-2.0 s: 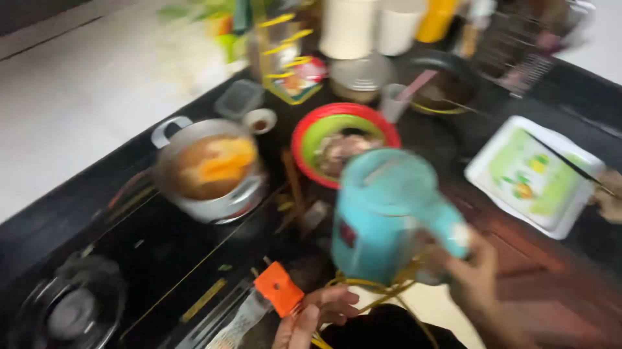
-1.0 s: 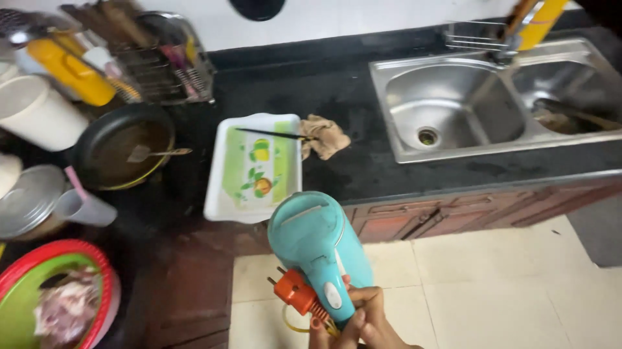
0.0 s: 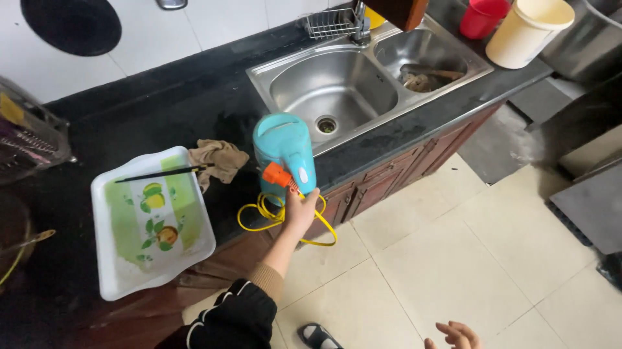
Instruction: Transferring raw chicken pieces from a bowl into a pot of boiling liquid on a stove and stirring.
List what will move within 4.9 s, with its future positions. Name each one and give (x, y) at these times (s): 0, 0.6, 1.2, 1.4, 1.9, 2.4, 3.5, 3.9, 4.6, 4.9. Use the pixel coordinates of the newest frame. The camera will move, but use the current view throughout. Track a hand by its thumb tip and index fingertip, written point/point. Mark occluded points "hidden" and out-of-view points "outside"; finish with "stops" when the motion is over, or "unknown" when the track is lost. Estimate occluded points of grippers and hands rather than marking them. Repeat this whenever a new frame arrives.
left hand: (316, 188)/(306, 175) (265, 217)/(255, 216) (292, 194)/(286, 174) (302, 207)/(286, 193) outside outside outside outside outside outside
right hand: (426, 338)/(438, 326) (396, 312)/(399, 300) (388, 307)/(391, 295) (380, 298)/(380, 286) (234, 274)/(230, 280) outside outside outside outside outside

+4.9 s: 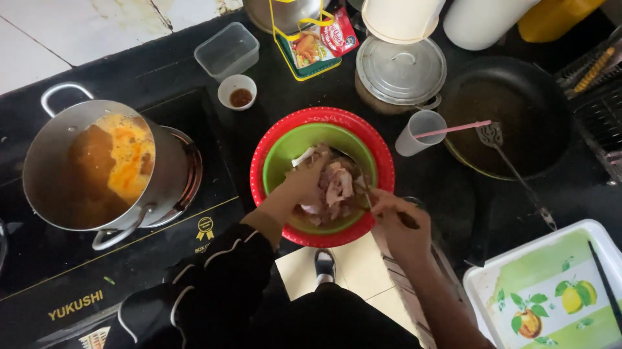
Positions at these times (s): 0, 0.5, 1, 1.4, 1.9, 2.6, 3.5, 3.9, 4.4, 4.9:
pair of wooden chopsticks: (381, 202) (373, 208) (382, 212) (384, 191) (165, 171) (129, 162) (372, 216) (379, 200) (376, 194) (371, 197)
handful of raw chicken pieces: (335, 184) (336, 180) (331, 162) (315, 113) (10, 92) (122, 151) hidden hidden hidden hidden
left hand: (323, 208)/(328, 153) (322, 206)/(337, 162) (320, 191)/(330, 134) (293, 173)/(310, 77) (28, 137)/outside (104, 170)/(103, 129) (311, 217)/(304, 167) (327, 197)/(327, 148) (322, 201)/(330, 160) (330, 183)/(330, 157)
right hand: (377, 203)/(369, 210) (380, 202)/(379, 228) (387, 201)/(371, 203) (415, 179)/(392, 216) (124, 174)/(188, 244) (100, 159)/(111, 194) (387, 216)/(375, 221) (394, 191)/(383, 205) (394, 191)/(384, 202) (393, 190)/(386, 212)

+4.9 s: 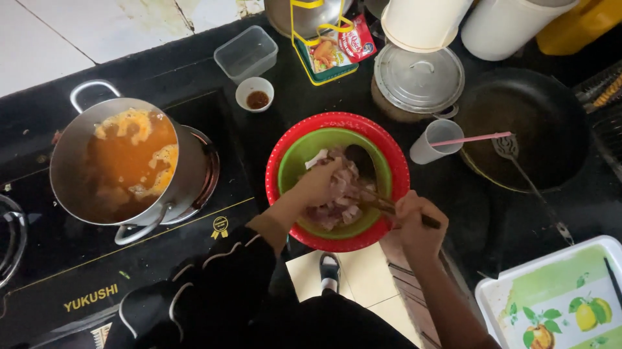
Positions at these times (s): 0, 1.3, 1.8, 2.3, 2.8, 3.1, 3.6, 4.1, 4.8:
pair of wooden chopsticks: (387, 206) (388, 180) (89, 182) (155, 178) (151, 163) (143, 166) (145, 189) (354, 197) (396, 223)
handful of raw chicken pieces: (340, 186) (258, 107) outside (134, 162) (122, 166) (122, 166) hidden hidden hidden
left hand: (344, 190)/(344, 164) (229, 88)/(272, 44) outside (131, 136)/(139, 119) (113, 147)/(123, 118) (49, 171)/(56, 140) (35, 226)/(39, 195) (233, 252)/(249, 221) (309, 210)/(314, 159)
right hand: (409, 200)/(401, 222) (464, 159)/(470, 220) (120, 129)/(140, 205) (181, 138)/(165, 181) (171, 136)/(158, 173) (165, 149)/(147, 178) (157, 164)/(136, 184) (376, 180)/(368, 187) (409, 217)/(396, 222)

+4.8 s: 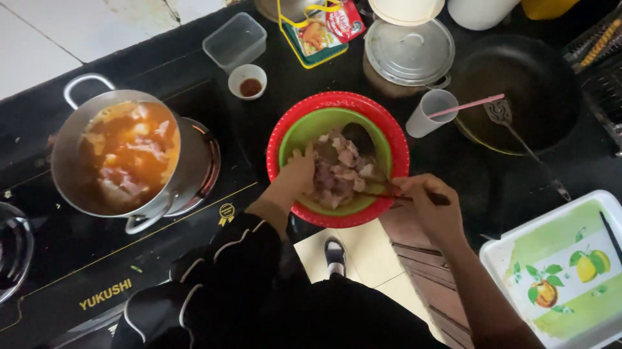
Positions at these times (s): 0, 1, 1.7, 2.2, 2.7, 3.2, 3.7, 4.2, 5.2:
pair of wooden chopsticks: (394, 191) (373, 196) (383, 201) (397, 208) (421, 175) (201, 145) (152, 186) (135, 180) (134, 187)
handful of raw chicken pieces: (332, 179) (330, 175) (338, 177) (337, 166) (314, 109) outside (91, 163) (63, 190) hidden
left hand: (308, 192)/(308, 142) (325, 200)/(323, 151) (338, 208)/(336, 163) (339, 199)/(336, 152) (319, 149)/(324, 97) (103, 147)/(53, 75) (152, 185)/(141, 138) (87, 175)/(65, 118) (59, 304)/(34, 271)
right hand: (406, 184)/(394, 189) (376, 188)/(375, 205) (389, 194)/(383, 205) (419, 197)/(396, 204) (448, 198)/(448, 201) (250, 143)/(268, 187) (166, 170)/(188, 206) (131, 161)/(146, 199) (138, 172)/(139, 200)

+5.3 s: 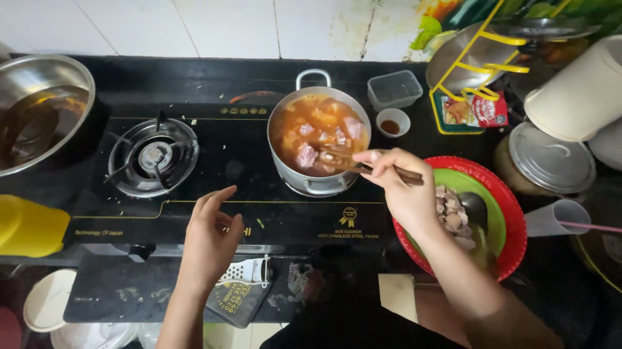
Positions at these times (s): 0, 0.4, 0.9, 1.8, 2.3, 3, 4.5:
pair of wooden chopsticks: (367, 166) (464, 174) (530, 279) (509, 259) (496, 248) (576, 216) (443, 168)
handful of raw chicken pieces: hidden (445, 211) (445, 211) (456, 219) (449, 222) (460, 167) hidden
left hand: (237, 220)/(235, 188) (302, 231)/(308, 210) (422, 241)/(435, 219) (484, 211)/(453, 198) (433, 237)/(459, 207) (446, 178)/(462, 156) (360, 248)/(374, 229)
right hand: (376, 158)/(373, 176) (494, 173)/(495, 186) (547, 287)/(541, 294) (520, 265)/(513, 275) (510, 259)/(509, 277) (613, 214)/(603, 252) (480, 167)/(482, 160)

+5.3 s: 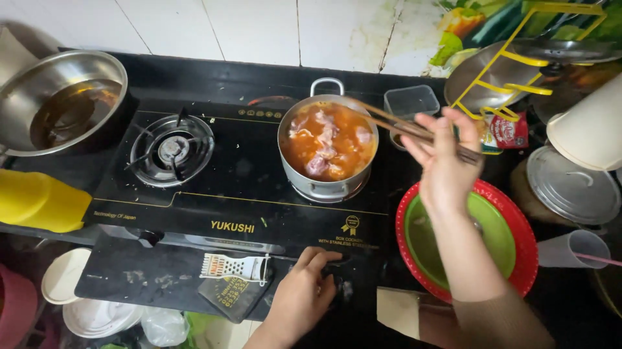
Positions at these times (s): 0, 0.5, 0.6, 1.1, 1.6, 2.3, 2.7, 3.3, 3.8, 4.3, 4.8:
pair of wooden chopsticks: (408, 128) (529, 257) (533, 285) (525, 308) (553, 310) (544, 304) (533, 298) (487, 265) (463, 225) (385, 164) (424, 194)
handful of raw chicken pieces: (459, 235) (459, 235) (459, 235) (456, 237) (452, 236) (454, 251) (453, 207) (319, 133) (302, 125) stops
left hand: (330, 280)/(341, 259) (369, 288)/(386, 274) (388, 284)/(410, 273) (438, 265)/(445, 247) (440, 258)/(440, 250) (456, 255)/(456, 247) (455, 217)/(464, 207) (317, 141)/(324, 129) (284, 132)/(301, 107) (220, 228)/(222, 203) (320, 268)/(338, 250)
right hand: (445, 122)/(447, 115) (573, 262)/(574, 260) (570, 285)/(566, 283) (539, 309)/(524, 300) (565, 318)/(544, 303) (545, 320)/(535, 309) (538, 312)/(523, 300) (497, 274)/(479, 265) (482, 241)/(474, 250) (386, 164)/(376, 164) (448, 191)/(444, 188)

